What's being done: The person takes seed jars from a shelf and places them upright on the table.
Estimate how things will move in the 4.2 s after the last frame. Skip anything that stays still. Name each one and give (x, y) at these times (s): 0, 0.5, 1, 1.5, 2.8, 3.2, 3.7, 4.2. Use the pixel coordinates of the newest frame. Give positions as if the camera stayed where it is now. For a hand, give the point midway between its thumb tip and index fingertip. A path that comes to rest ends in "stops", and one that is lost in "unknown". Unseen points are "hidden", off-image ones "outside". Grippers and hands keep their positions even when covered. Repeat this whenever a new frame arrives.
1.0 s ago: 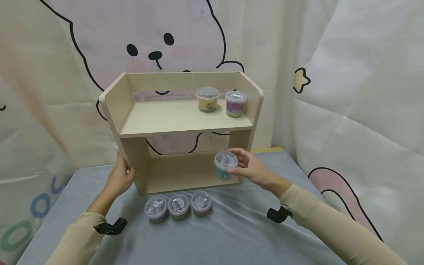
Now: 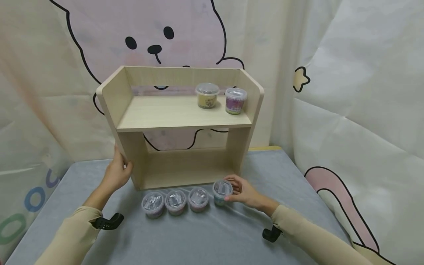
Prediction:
seed jar with yellow label: (207, 96) (207, 96) (207, 96) (207, 96) (207, 96) (207, 96) (206, 96) (197, 98)
right hand: (226, 191) (224, 194) (223, 196) (228, 188) (223, 110) (219, 95) (216, 86) (212, 87)

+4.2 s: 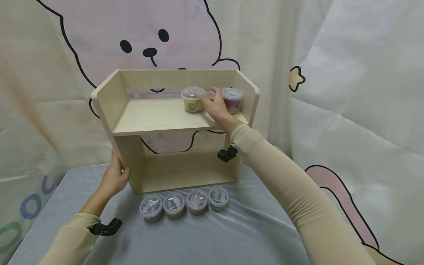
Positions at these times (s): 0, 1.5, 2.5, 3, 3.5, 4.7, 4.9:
seed jar with yellow label: (193, 99) (195, 107) (207, 131) (223, 142) (235, 155) (242, 185) (240, 190)
right hand: (208, 88) (199, 99) (213, 125) (228, 137) (242, 152) (249, 182) (248, 186)

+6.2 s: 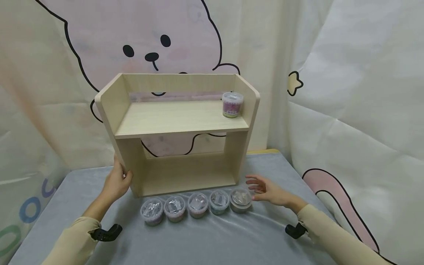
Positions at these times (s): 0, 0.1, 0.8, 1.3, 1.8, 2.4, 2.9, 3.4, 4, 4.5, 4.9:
seed jar with purple label: (232, 105) (232, 105) (232, 105) (231, 105) (228, 104) (225, 106) (224, 110) (229, 118) (243, 130) (249, 143) (252, 152)
right hand: (251, 188) (252, 182) (239, 125) (233, 102) (235, 96) (232, 97) (228, 101) (234, 112) (247, 126) (255, 140) (257, 151)

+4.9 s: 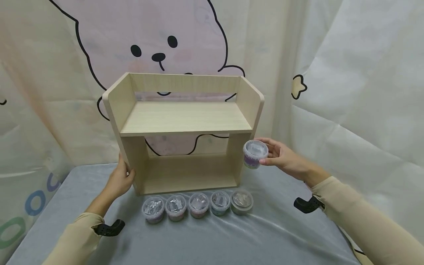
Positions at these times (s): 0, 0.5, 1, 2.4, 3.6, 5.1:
seed jar with purple label: (254, 154) (256, 165) (259, 171) (263, 197) stops
left hand: (130, 157) (131, 158) (132, 158) (131, 158) (131, 159) (125, 170)
right hand: (260, 152) (262, 163) (265, 168) (269, 195) (268, 196) (268, 172)

